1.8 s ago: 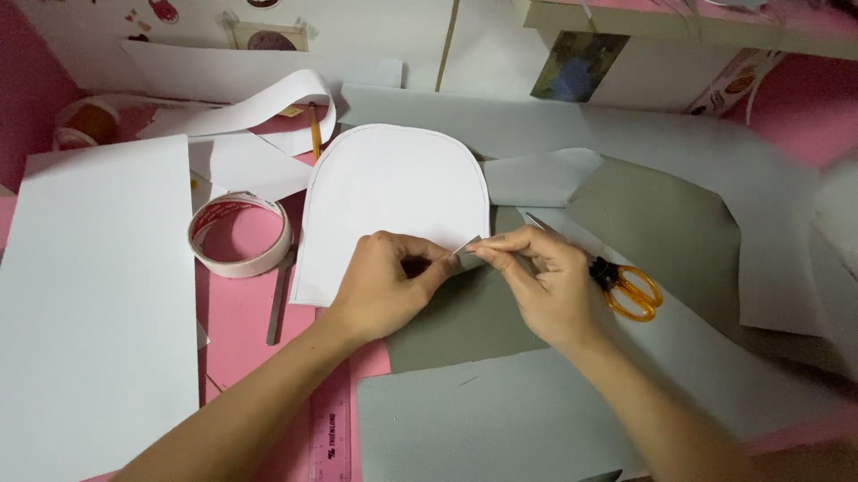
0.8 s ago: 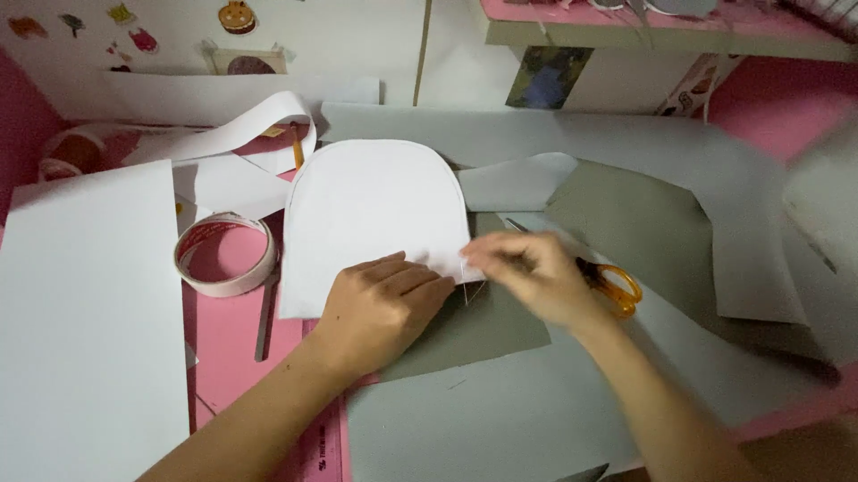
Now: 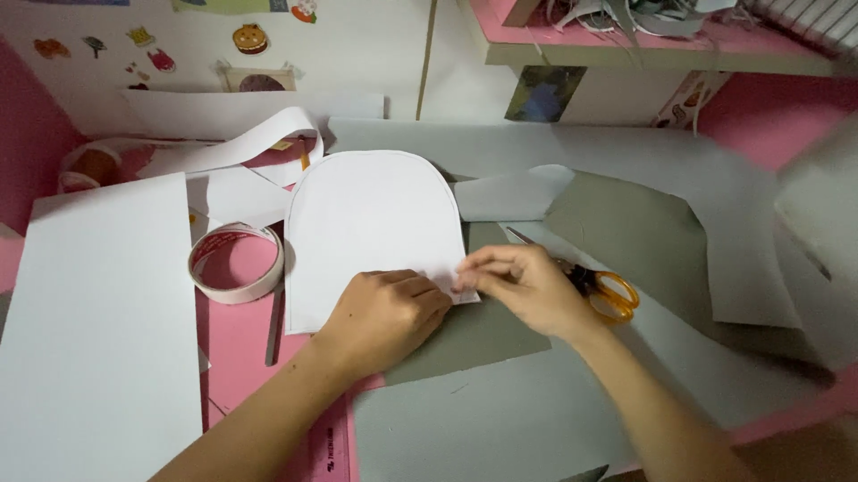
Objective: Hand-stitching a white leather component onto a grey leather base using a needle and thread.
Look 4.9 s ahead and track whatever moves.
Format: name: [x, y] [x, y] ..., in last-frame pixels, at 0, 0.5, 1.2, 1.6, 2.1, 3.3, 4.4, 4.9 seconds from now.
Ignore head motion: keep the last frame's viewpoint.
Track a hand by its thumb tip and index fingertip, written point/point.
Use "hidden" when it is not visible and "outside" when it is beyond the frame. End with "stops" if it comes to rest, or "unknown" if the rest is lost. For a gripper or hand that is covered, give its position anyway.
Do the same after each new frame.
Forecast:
sewing needle with thread: [456, 284] [528, 226] [472, 300] [604, 196] [563, 204] [593, 196] [453, 293] [449, 296]
right hand: [463, 278]/[453, 278] [553, 210]/[546, 213] [477, 315]/[464, 306] [603, 213]/[613, 191] [569, 197]/[568, 204] [586, 205]/[604, 190] [458, 297]/[447, 288] [458, 297]/[449, 293]

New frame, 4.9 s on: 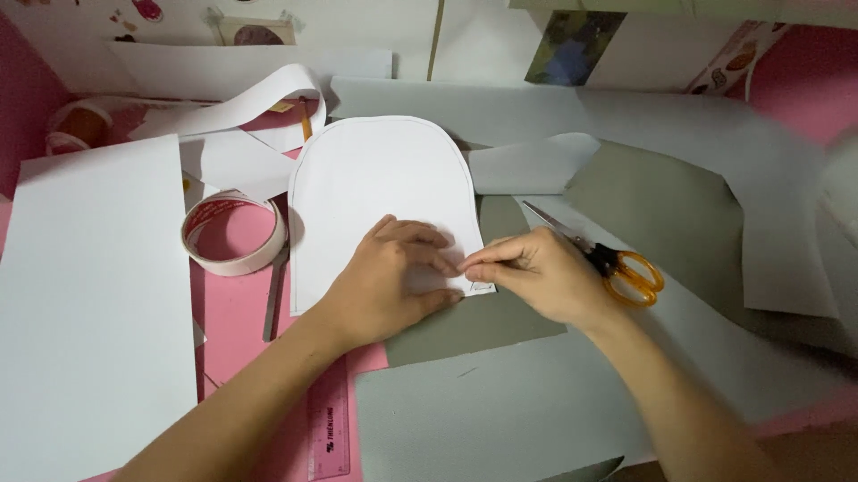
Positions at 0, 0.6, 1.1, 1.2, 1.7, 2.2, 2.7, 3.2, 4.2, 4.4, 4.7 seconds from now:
sewing needle with thread: [461, 272] [459, 272] [459, 269] [460, 261] [468, 264] [459, 252] [537, 191] [578, 167] [463, 241] [569, 176] [686, 177]
left hand: [454, 298]/[451, 276] [448, 297]/[452, 287] [443, 293]/[452, 286] [447, 291]/[448, 284] [443, 274]/[445, 274] [451, 251]/[450, 247] [423, 225]/[425, 228] [427, 232]/[433, 237] [434, 242]/[437, 244] stops
right hand: [470, 273]/[461, 269] [467, 273]/[460, 271] [470, 269]/[460, 266] [470, 267]/[461, 255] [471, 262]/[471, 269] [470, 245]/[459, 242] [571, 176]/[563, 190] [577, 175]/[585, 164] [476, 243]/[468, 235] [569, 166]/[576, 167] [689, 177]/[694, 173]

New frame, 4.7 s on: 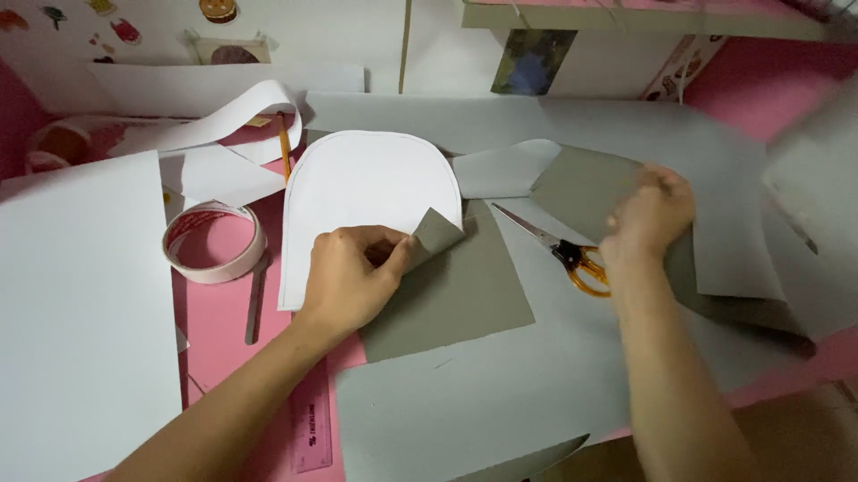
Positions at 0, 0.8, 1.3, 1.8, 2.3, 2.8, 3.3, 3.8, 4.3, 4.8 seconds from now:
sewing needle with thread: [641, 174] [686, 175] [453, 242] [453, 232] [518, 214] [503, 214] [460, 245] [456, 263] stops
left hand: [407, 242]/[410, 244] [416, 251]/[419, 226] [432, 266]/[445, 261] [432, 266]/[424, 272] [419, 267]/[428, 244] [435, 283]/[444, 278] stops
right hand: [643, 174]/[647, 170] [672, 184]/[708, 162] [459, 252]/[453, 239] [456, 235]/[449, 236] [538, 209]/[536, 159] [508, 212]/[478, 197] [464, 253]/[449, 233] [460, 257]/[459, 256] stops

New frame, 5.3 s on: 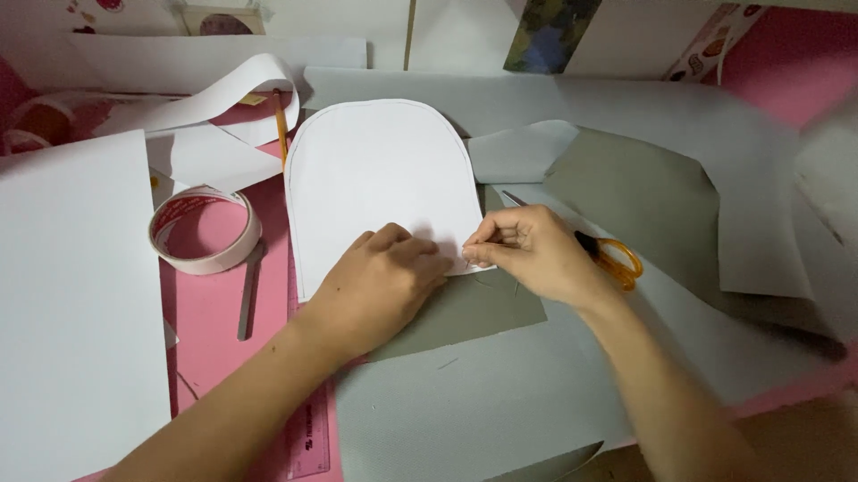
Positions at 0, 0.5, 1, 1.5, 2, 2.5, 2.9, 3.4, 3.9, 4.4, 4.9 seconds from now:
white arch-shaped leather piece with grey backing: [382, 194] [382, 187] [388, 194] [388, 195] [391, 194] [390, 194] [387, 196] [395, 197] [395, 198] [396, 193] [411, 208]
sewing needle with thread: [465, 258] [461, 252] [469, 239] [452, 226] [449, 228] [447, 231] [438, 240] [467, 213] [486, 258] [482, 230] [642, 155]
left hand: [435, 278]/[437, 271] [418, 271]/[419, 266] [442, 260]/[443, 258] [432, 238]/[434, 254] [433, 238]/[438, 254] [432, 240]/[439, 257] [434, 257]/[445, 252] [452, 289]/[456, 272] [444, 302]/[467, 302] [434, 281]/[446, 285] [417, 306]/[432, 309]
right hand: [466, 250]/[465, 248] [463, 253]/[466, 253] [474, 225]/[476, 223] [463, 227]/[460, 223] [459, 229]/[457, 227] [457, 230]/[456, 231] [446, 236]/[447, 243] [477, 222]/[464, 212] [496, 260]/[493, 251] [487, 230]/[483, 230] [670, 148]/[662, 152]

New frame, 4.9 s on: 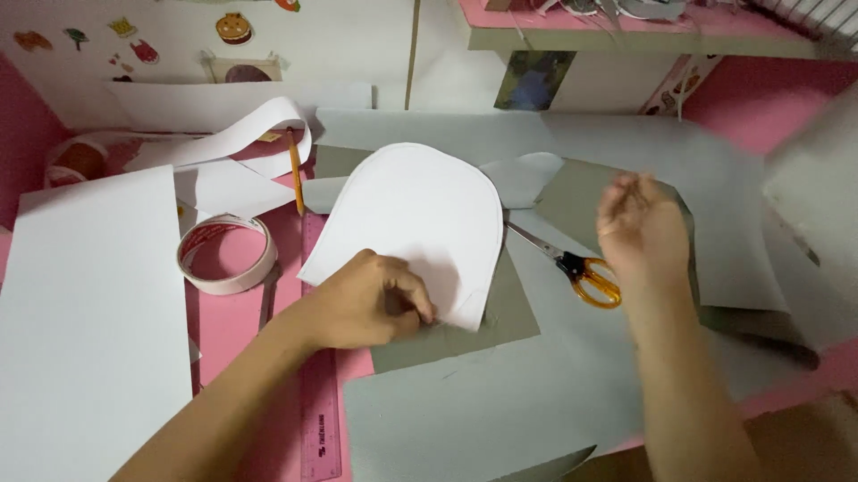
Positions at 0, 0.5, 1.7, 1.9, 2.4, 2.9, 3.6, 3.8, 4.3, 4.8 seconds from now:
sewing needle with thread: [619, 183] [534, 189] [605, 171] [611, 185] [463, 250] [584, 168] [510, 228] [575, 196] [470, 294] [463, 292]
left hand: [419, 323]/[432, 326] [450, 302]/[450, 304] [453, 319]/[453, 313] [440, 287]/[444, 291] [446, 267]/[447, 265] [443, 313]/[442, 312] [404, 236]/[414, 245] [409, 247]/[419, 255] [427, 284]/[437, 289] [427, 276]/[434, 289]
right hand: [643, 177]/[636, 181] [541, 186]/[532, 194] [608, 170]/[610, 178] [607, 186]/[640, 176] [463, 249]/[466, 254] [584, 168]/[582, 183] [509, 228]/[518, 226] [573, 218]/[575, 195] [468, 321]/[467, 305] [462, 348]/[473, 312]

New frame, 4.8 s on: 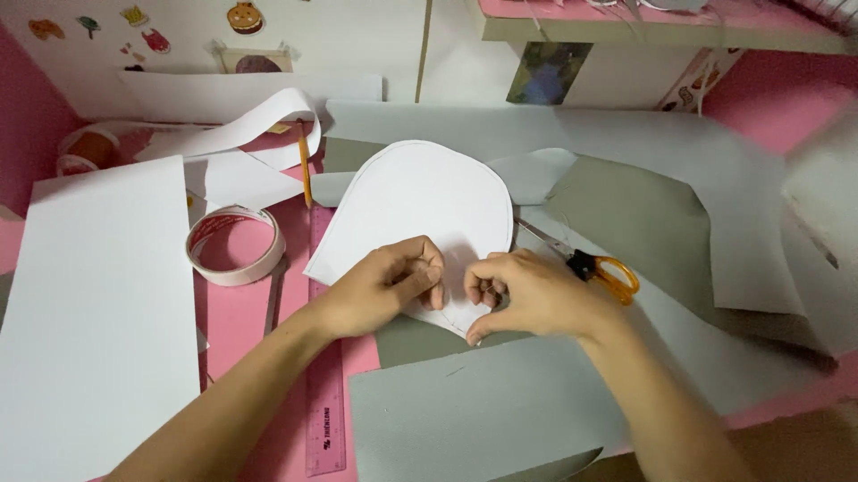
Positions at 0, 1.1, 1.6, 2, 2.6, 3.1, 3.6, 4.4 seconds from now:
white arch-shaped leather piece with grey backing: [418, 234] [409, 226] [412, 230] [413, 228] [413, 229] [412, 229] [412, 228] [410, 219]
sewing needle with thread: [472, 289] [451, 312] [461, 301] [462, 302] [463, 303] [466, 300] stops
left hand: [436, 272]/[443, 285] [448, 329]/[448, 291] [430, 308]/[449, 250] [442, 316]/[450, 316] [452, 323]/[460, 316] [443, 317]/[451, 315] [435, 311]/[446, 304] [441, 292]/[441, 291]
right hand: [470, 346]/[481, 309] [461, 317]/[451, 313] [465, 296]/[464, 295] [465, 298]/[471, 293] [467, 295]/[472, 294] [472, 299]/[478, 294] [473, 293]/[476, 290] [466, 284]/[467, 287]

